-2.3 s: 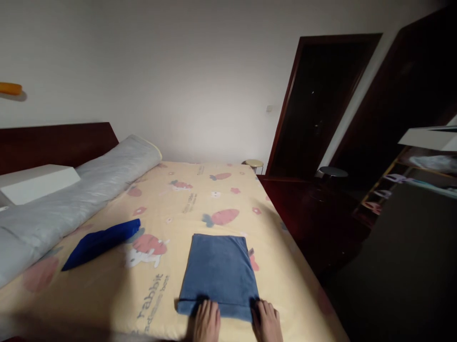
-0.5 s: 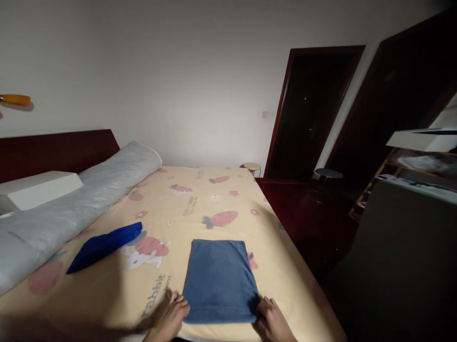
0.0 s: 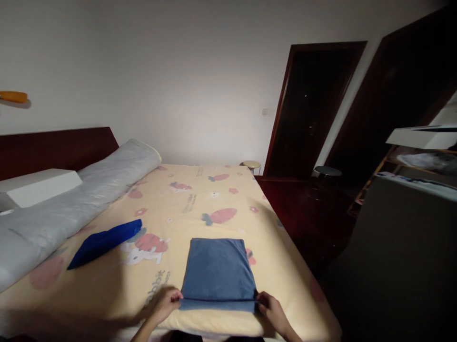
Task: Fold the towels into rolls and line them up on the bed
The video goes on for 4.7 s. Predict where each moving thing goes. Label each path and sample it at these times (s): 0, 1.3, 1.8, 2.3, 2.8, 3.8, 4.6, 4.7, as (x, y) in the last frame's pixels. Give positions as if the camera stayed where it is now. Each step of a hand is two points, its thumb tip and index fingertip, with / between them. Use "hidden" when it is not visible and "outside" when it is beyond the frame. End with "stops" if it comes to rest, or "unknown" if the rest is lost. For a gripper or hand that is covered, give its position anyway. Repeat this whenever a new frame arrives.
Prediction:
left hand: (176, 305)/(182, 302) (196, 303)/(197, 294) (209, 316)/(214, 298) (209, 293)/(213, 288) (207, 288)/(210, 279) (205, 310)/(211, 299) (182, 300)/(191, 296) (180, 303)/(189, 299)
right hand: (263, 306)/(257, 303) (247, 309)/(243, 307) (228, 315)/(223, 300) (225, 295)/(221, 296) (229, 289)/(223, 279) (237, 310)/(228, 301) (252, 301)/(245, 299) (253, 302)/(245, 301)

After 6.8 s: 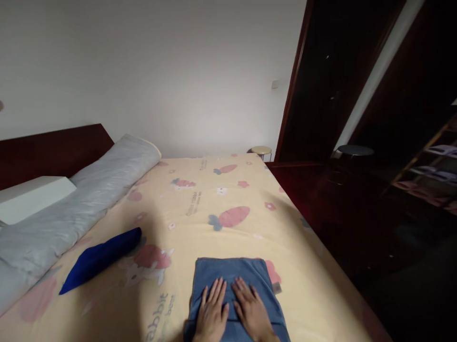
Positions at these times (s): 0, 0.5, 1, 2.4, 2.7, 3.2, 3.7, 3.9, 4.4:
left hand: (223, 303)/(225, 282) (219, 285)/(221, 268) (212, 290)/(217, 272) (188, 329)/(193, 322) (217, 333)/(231, 310) (220, 328)/(223, 306) (208, 302)/(211, 287) (207, 293)/(207, 275) (218, 306)/(219, 280)
right hand: (236, 301)/(232, 282) (239, 290)/(237, 272) (247, 292)/(247, 272) (285, 334)/(277, 317) (244, 337)/(234, 312) (241, 327)/(237, 302) (243, 315)/(236, 304) (230, 322)/(222, 309) (249, 297)/(247, 278)

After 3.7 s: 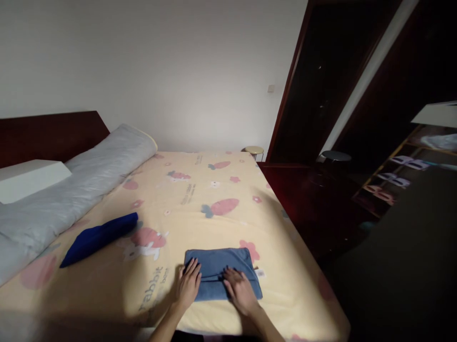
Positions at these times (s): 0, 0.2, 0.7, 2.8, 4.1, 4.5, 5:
left hand: (198, 274)/(201, 263) (197, 267)/(198, 254) (206, 278)/(208, 257) (190, 305)/(206, 290) (194, 292)/(198, 283) (194, 285)/(196, 275) (192, 280)/(195, 265)
right hand: (227, 280)/(221, 274) (216, 285)/(210, 278) (233, 270)/(232, 256) unknown

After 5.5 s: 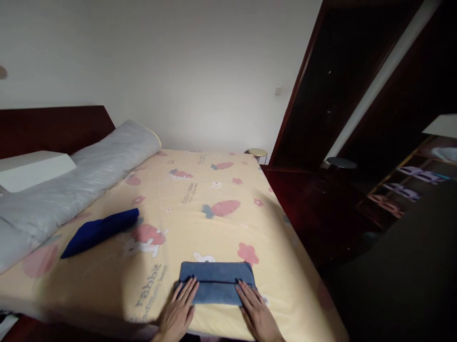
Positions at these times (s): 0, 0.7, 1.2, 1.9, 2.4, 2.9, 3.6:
grey-blue towel: (216, 283) (215, 274) (216, 277) (215, 273) (226, 280) (265, 293) (306, 226)
left hand: (191, 306)/(200, 286) (195, 278)/(201, 265) (195, 286)/(197, 267) (190, 282)/(200, 262) (203, 293)/(208, 279) (249, 314)/(253, 298) (258, 327)/(257, 309)
right hand: (242, 308)/(235, 288) (233, 276)/(230, 264) (234, 288)/(238, 268) (239, 282)/(232, 263) (260, 289)/(250, 279) (294, 300)/(283, 286) (324, 232)/(314, 220)

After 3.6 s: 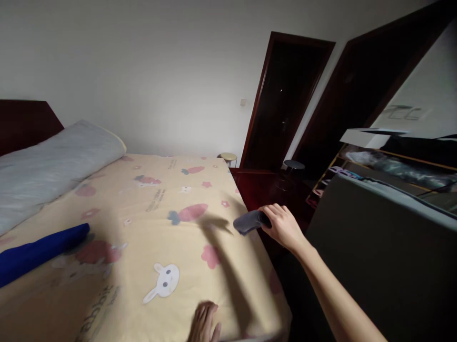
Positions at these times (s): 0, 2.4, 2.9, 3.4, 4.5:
grey-blue towel: (251, 221) hidden (232, 234) stops
royal blue towel: (36, 255) (45, 256) outside (106, 227) (161, 292)
left hand: (217, 325)/(218, 307) (52, 253)/(48, 254) outside (110, 232)/(110, 237) (156, 261)/(158, 267)

